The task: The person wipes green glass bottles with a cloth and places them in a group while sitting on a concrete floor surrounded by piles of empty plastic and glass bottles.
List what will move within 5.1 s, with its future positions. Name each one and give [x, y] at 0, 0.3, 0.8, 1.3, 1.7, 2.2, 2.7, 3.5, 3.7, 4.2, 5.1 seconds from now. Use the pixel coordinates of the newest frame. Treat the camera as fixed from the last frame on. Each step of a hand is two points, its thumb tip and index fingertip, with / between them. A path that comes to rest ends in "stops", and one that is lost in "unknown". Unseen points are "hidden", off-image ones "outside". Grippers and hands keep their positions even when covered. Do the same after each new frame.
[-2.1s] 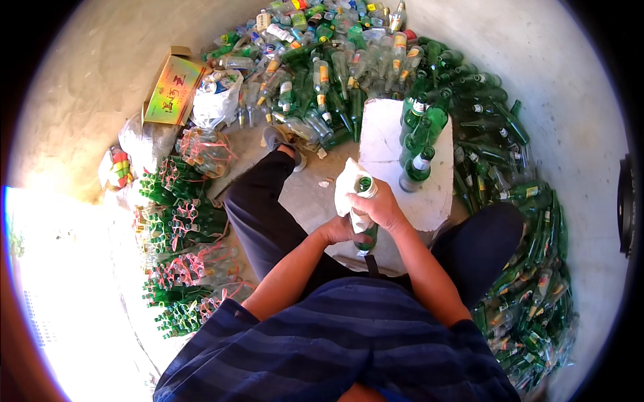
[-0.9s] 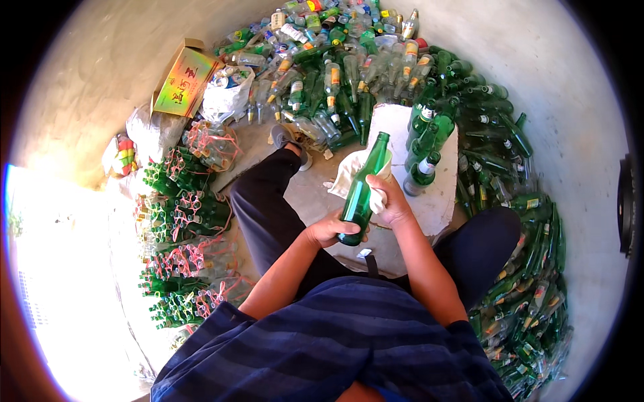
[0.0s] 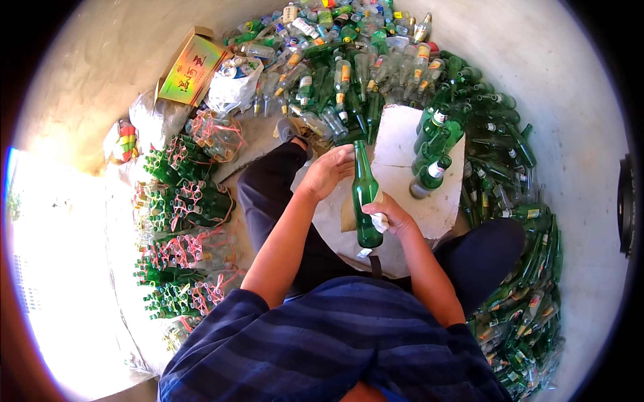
white cloth: [364, 214] [361, 217] [378, 203] [377, 213] [379, 217] [361, 221] [356, 218] [352, 220] [353, 219] [357, 215] [382, 219]
green glass bottle: [366, 199] [361, 200] [349, 182] [359, 183] [358, 190] [372, 164] [488, 150] [452, 154] stops
left hand: [342, 150]/[355, 147] [356, 146]/[360, 159] [318, 143]/[321, 150] [347, 156]/[345, 158] [358, 185]/[358, 172] [368, 174]/[364, 140] [491, 152]/[494, 134] [462, 141]/[462, 128] [461, 138]/[462, 128] [460, 137]/[464, 125] [386, 216]/[386, 210]
right hand: [365, 207]/[358, 196] [364, 206]/[357, 202] [366, 197]/[371, 194] [392, 193]/[375, 202] [390, 197]/[376, 206] [374, 210]/[368, 216] [365, 208]/[363, 215] [359, 209]/[356, 214] [360, 209]/[357, 214] [361, 208]/[359, 213] [386, 200]/[375, 203]

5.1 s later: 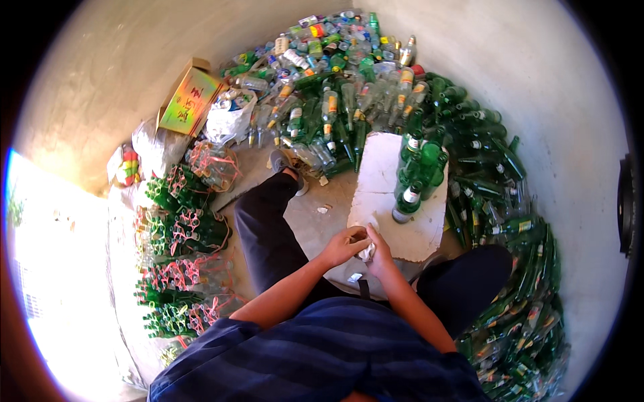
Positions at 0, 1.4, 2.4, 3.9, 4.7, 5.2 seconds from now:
white cloth: [366, 244] [362, 238] [362, 242] [362, 240] [361, 239] [367, 227]
green glass bottle: [313, 109] [313, 109] [313, 109] [313, 112] [318, 117] [326, 197]
clear glass bottle with orange label: [329, 110] [329, 110] [328, 110] [356, 122] stops
left hand: [369, 242]/[369, 236] [338, 170]/[337, 168] [337, 135]/[333, 138] [314, 139]/[306, 140] [328, 135]/[332, 140] [345, 237]/[345, 242]
right hand: [370, 226]/[359, 229] [374, 232]/[371, 231] [375, 238]/[372, 242] [373, 239]/[372, 241] [375, 236]/[372, 239] [374, 216]/[363, 219]

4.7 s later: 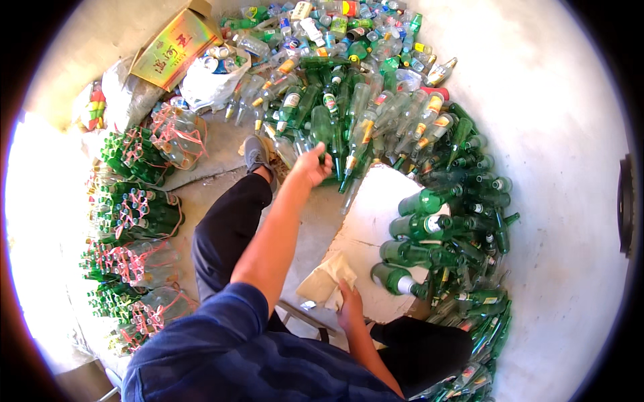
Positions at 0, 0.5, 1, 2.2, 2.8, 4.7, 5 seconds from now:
white cloth: [327, 278] [339, 275] [317, 271] [357, 230] [291, 263] [364, 326] [394, 343]
green glass bottle: [321, 130] [310, 244] [331, 254] [330, 270] [328, 249] [331, 291] [357, 316]
left hand: [321, 143]/[324, 150] [312, 282]/[311, 284] [320, 298]/[314, 290] [329, 293]/[326, 281] [314, 267]/[306, 253] [302, 250]/[305, 251] [333, 282]/[333, 290]
right hand: [344, 282]/[338, 279] [350, 266]/[336, 262] [311, 275]/[323, 251] [335, 249]/[358, 227] [276, 288]/[278, 279] [374, 317]/[375, 304] [403, 332]/[407, 325]

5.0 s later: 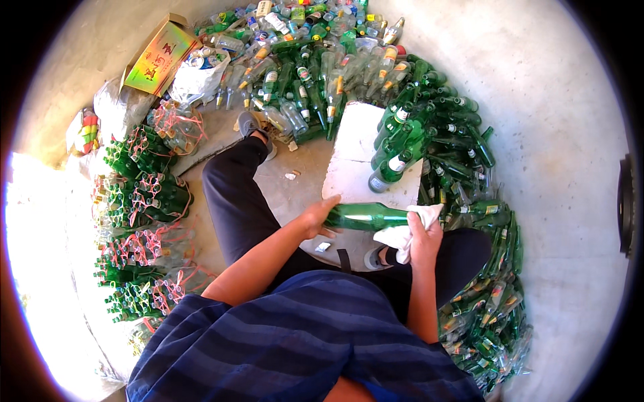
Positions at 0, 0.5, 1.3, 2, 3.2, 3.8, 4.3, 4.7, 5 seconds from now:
white cloth: [408, 230] [448, 204] [434, 168] [431, 176] [357, 211] [356, 215] [353, 219] stops
green glass bottle: [366, 216] [422, 200] [420, 167] [411, 170] stops
left hand: [339, 197]/[341, 211] [343, 209]/[340, 207] [342, 218]/[338, 215] [343, 218]/[340, 213] [225, 91]/[226, 87] [275, 111]/[276, 112] [280, 97]/[276, 96] [281, 97]/[275, 96] [277, 90]/[275, 96]
right hand: [411, 214]/[413, 210] [447, 189]/[451, 195] [426, 162]/[433, 165] [423, 168]/[432, 163] [352, 210]/[359, 202] [354, 213]/[361, 206] [350, 221]/[358, 220] [351, 225]/[361, 229] [351, 225]/[359, 228]

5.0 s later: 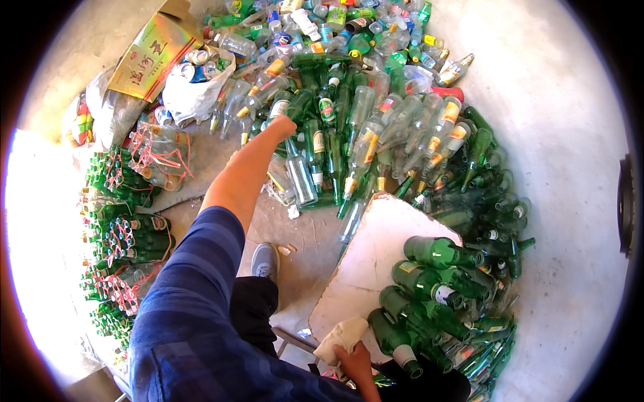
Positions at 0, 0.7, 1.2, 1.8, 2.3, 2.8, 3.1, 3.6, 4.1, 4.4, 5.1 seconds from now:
white cloth: [340, 339] [317, 321] [326, 300] [372, 276] [346, 275] [299, 286] [279, 304] [317, 255] [272, 309] [324, 308] [296, 356]
green glass bottle: [297, 108] [283, 276] [319, 297] [321, 316] [316, 331] [291, 315] [285, 314] [312, 312] [287, 290] [313, 294] [288, 336]
left hand: [292, 125]/[288, 131] [290, 313]/[282, 318] [307, 331]/[292, 318] [316, 334]/[306, 318] [323, 356]/[325, 343] [311, 318]/[290, 300] [304, 310]/[288, 294] [305, 325]/[296, 304] [304, 310]/[297, 292] [311, 330]/[309, 298] [285, 297]/[297, 282]
right hand: [336, 346]/[346, 341] [334, 318]/[319, 307] [302, 297]/[318, 276] [327, 279]/[373, 248] [333, 288]/[337, 252] [291, 310]/[288, 293] [274, 326]/[274, 313] [342, 258]/[325, 240] [269, 319]/[275, 296] [299, 312]/[307, 297] [296, 356]/[298, 343]

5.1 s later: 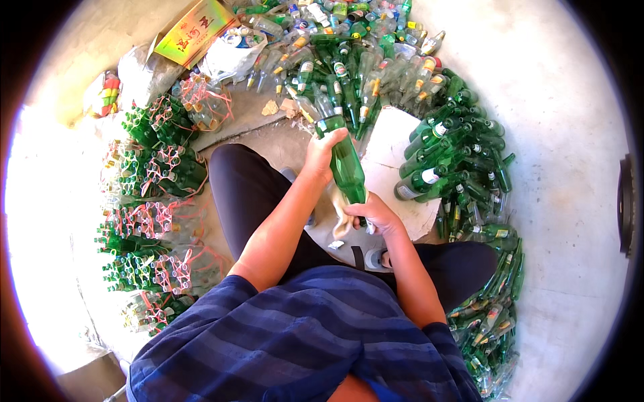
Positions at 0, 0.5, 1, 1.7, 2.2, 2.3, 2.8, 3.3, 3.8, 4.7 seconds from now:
white cloth: [344, 214] [351, 223] [366, 235] [376, 213] [358, 216] [361, 215] [358, 215] [355, 210] [360, 205] [363, 200]
green glass bottle: [345, 165] [342, 168] [344, 181] [357, 152] [393, 128] [401, 126] [412, 127] stops
left hand: [342, 130]/[346, 131] [330, 132]/[327, 130] [357, 202]/[370, 197] [362, 167]/[360, 151] [405, 131]/[401, 117] [412, 129]/[408, 116] [423, 129]/[409, 106] [413, 129]/[408, 106] [365, 69]/[363, 64] [295, 45]/[309, 54]
right hand: [346, 209]/[344, 203] [351, 211]/[356, 203] [363, 221]/[366, 217] [375, 205]/[376, 199] [357, 215]/[359, 213] [359, 214]/[361, 213] [358, 214]/[360, 214] [356, 214]/[360, 209] [362, 212]/[361, 207] [365, 208]/[365, 204]

